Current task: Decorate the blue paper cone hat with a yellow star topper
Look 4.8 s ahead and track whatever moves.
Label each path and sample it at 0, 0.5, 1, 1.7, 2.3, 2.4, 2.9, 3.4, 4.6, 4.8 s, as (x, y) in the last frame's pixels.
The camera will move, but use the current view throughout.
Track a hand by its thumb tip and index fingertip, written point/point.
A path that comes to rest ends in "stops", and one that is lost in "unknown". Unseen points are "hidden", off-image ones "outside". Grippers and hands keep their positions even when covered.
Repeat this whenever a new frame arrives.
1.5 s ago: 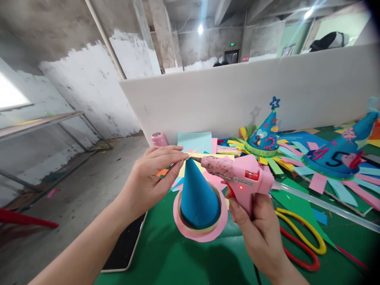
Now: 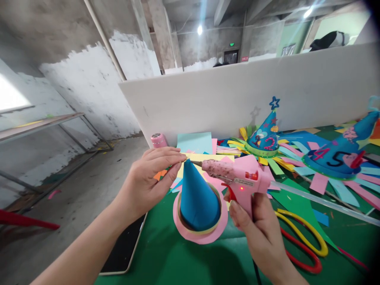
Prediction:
pink hot glue gun: (243, 177) (236, 174) (339, 172) (329, 209) (310, 199) stops
left hand: (179, 168)/(190, 163) (180, 169)/(192, 162) (184, 172)/(198, 159) (186, 172)/(197, 159) (185, 175)/(193, 159) (185, 177)/(193, 159) (183, 172)/(189, 165) stops
right hand: (234, 205)/(233, 189) (231, 196)/(231, 180) (321, 187)/(327, 189) (320, 201)/(325, 196) (190, 149)/(180, 148) (192, 151)/(182, 150) (192, 155)/(182, 153) (193, 157)/(185, 153) (190, 154)/(197, 160) (190, 153)/(197, 160)

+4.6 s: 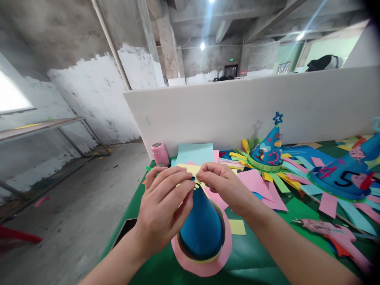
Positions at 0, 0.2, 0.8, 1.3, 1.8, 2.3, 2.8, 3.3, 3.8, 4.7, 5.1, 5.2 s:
left hand: (189, 191)/(200, 188) (189, 194)/(200, 189) (190, 186)/(195, 180) (190, 193)/(195, 179) (188, 194)/(193, 178) (191, 184)/(193, 176) (190, 190)/(195, 181) (188, 189)/(192, 176) (191, 191)/(195, 176) stops
right hand: (198, 174)/(205, 182) (198, 173)/(205, 182) (195, 179)/(187, 171) (196, 183)/(189, 172) (195, 188)/(188, 173) (198, 188)/(189, 172) (197, 187)/(188, 174) (207, 183)/(197, 171) (205, 185)/(198, 171) (208, 194)/(198, 175) (205, 194)/(196, 175) (204, 195)/(196, 175)

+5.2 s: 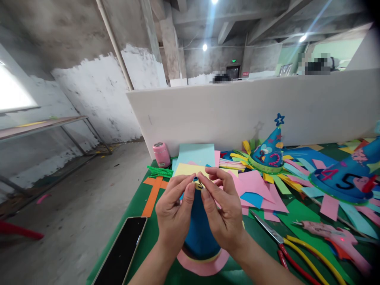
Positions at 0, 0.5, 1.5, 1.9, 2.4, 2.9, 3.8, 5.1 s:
blue cone hat with pink brim: (201, 230) (201, 230) (201, 230) (201, 230) (202, 237) (199, 230) (203, 234) (199, 237)
small yellow paper star topper: (198, 184) (197, 185) (197, 186) (196, 186) (195, 186) (190, 186) (196, 186) (192, 186)
left hand: (193, 188)/(198, 177) (188, 188)/(195, 178) (191, 186)/(195, 178) (199, 202)/(190, 175) (198, 192)/(199, 177) (186, 189)/(193, 174) (191, 185)/(198, 175) (191, 189)/(199, 177)
right hand: (206, 194)/(198, 175) (208, 192)/(199, 175) (206, 193)/(197, 176) (210, 194)/(200, 176) (208, 201)/(198, 179) (207, 192)/(201, 173) (205, 191)/(195, 175) (198, 187)/(192, 178)

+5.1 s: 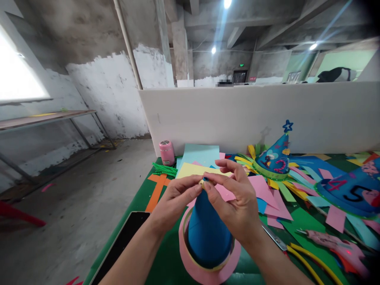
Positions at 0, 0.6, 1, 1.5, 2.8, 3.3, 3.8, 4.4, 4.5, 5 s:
blue cone hat with pink brim: (208, 234) (209, 236) (210, 238) (210, 237) (210, 237) (209, 237) (210, 237) (211, 235) (211, 235) (213, 228)
left hand: (202, 186)/(210, 175) (204, 184)/(214, 177) (205, 183)/(216, 178) (205, 183)/(215, 174) (204, 190)/(206, 179) (198, 187)/(204, 181) (202, 183)/(207, 181) (203, 188)/(208, 180) (204, 188)/(207, 180) (222, 211)/(205, 190)
right hand: (209, 185)/(204, 175) (218, 189)/(207, 174) (216, 181)/(210, 173) (212, 181)/(209, 168) (216, 194)/(210, 176) (213, 191)/(209, 176) (212, 186)/(209, 178) (218, 186)/(208, 175) (217, 185)/(208, 174) (257, 213)/(246, 200)

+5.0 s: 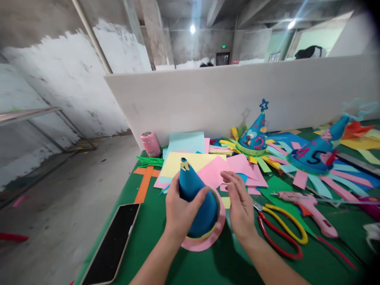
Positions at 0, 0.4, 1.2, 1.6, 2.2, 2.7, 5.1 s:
blue cone hat with pink brim: (198, 206) (190, 190) (190, 199) (190, 199) (190, 199) (190, 199) (191, 195)
small yellow paper star topper: (185, 165) (171, 148) (177, 159) (177, 159) (177, 159) (177, 159) (177, 154)
left hand: (202, 189)/(186, 173) (193, 172)/(183, 167) (240, 251)/(246, 245) (236, 233)/(238, 243) (235, 231)/(238, 237) (232, 232)/(236, 233) (226, 240)/(232, 225)
right hand: (232, 185)/(223, 176) (281, 221)/(273, 210) (237, 171)/(235, 163) (219, 151)/(219, 147) (224, 156)/(224, 152) (225, 154)/(225, 150) (319, 203)/(321, 205)

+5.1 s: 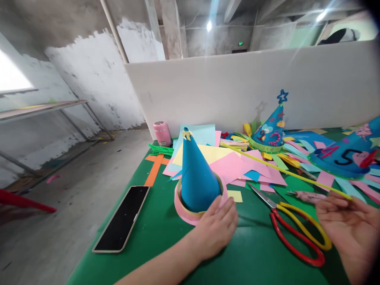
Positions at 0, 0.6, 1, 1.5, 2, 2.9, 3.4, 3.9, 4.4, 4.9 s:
blue cone hat with pink brim: (198, 180) (192, 165) (194, 168) (192, 167) (188, 165) (189, 165) stops
small yellow paper star topper: (187, 135) (178, 124) stops
yellow pipe cleaner: (285, 171) (269, 176) (242, 204) (245, 239) (241, 234) (238, 229) (245, 235) (256, 242) (283, 229) (296, 212)
left hand: (233, 229)/(240, 215) (217, 200)/(222, 194) (220, 214)/(224, 195) (214, 199)/(225, 217) (215, 208)/(224, 220) (209, 203)/(218, 207) (210, 204)/(218, 214) (224, 214)/(233, 227) (217, 234)/(217, 244) (219, 224)/(221, 233)
right hand: (350, 202)/(352, 204) (330, 201)/(333, 202) (309, 199)/(312, 202) (212, 176)/(210, 165) (197, 162)/(198, 165) (199, 158)/(199, 162) (260, 209)/(270, 221) (291, 277)/(274, 236) (244, 236)/(233, 231) (227, 221)/(223, 224)

